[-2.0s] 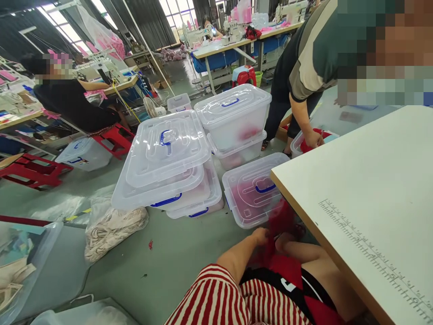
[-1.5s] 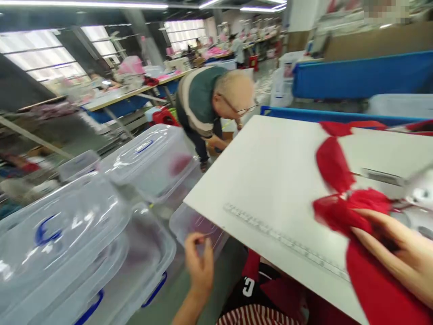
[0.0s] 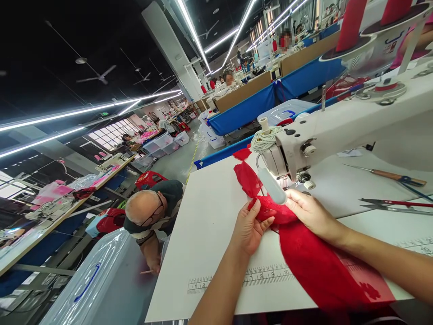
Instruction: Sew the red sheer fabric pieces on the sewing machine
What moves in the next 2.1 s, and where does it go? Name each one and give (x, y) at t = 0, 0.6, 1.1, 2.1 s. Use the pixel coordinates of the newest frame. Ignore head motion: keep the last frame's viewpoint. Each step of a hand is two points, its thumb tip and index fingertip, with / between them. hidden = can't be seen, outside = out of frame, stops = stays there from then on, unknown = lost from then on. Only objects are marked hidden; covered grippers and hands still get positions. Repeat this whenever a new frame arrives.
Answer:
left hand: (263, 197)/(262, 199) (264, 201)/(264, 202) (257, 196)/(257, 194) (249, 197)/(253, 189)
right hand: (283, 197)/(286, 207) (283, 200)/(276, 203) (280, 205)/(275, 211) (280, 205)/(281, 211)

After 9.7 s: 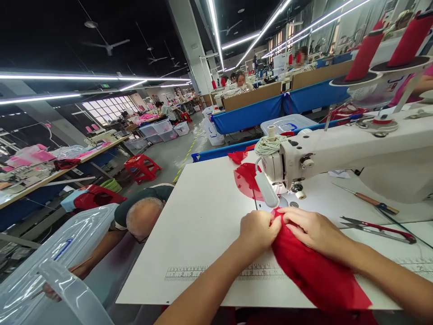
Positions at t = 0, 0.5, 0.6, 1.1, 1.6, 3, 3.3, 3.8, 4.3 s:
long red sheer fabric piece: (313, 265) (315, 261) (314, 259) (312, 256) (313, 255) stops
left hand: (274, 220)/(265, 229) (284, 225)/(278, 224) (287, 226)/(280, 216) (293, 239)/(282, 210) (293, 235)/(280, 209) (288, 236)/(278, 209) (289, 239)/(278, 209) (290, 234)/(272, 235) (291, 232)/(276, 233)
right hand: (291, 221)/(285, 228) (296, 222)/(281, 224) (297, 220)/(283, 224) (299, 217)/(281, 214) (297, 215)/(283, 216) (300, 215)/(285, 215) (298, 214)/(282, 211) (299, 222)/(280, 220) (296, 220)/(284, 224)

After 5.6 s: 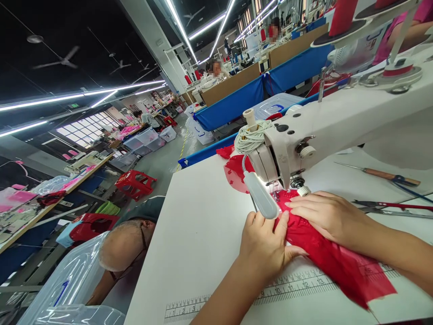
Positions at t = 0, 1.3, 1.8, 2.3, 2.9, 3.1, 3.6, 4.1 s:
long red sheer fabric piece: (329, 255) (323, 250) (324, 247) (320, 243) (316, 237) (316, 235) (320, 247) (301, 229)
left hand: (313, 253)/(286, 212) (315, 254)/(293, 221) (320, 267)/(293, 219) (314, 252)/(291, 215) (305, 240)/(285, 207) (299, 236)/(284, 211) (286, 255)/(293, 272) (289, 254)/(295, 257)
right hand: (306, 215)/(288, 213) (305, 214)/(298, 225) unknown

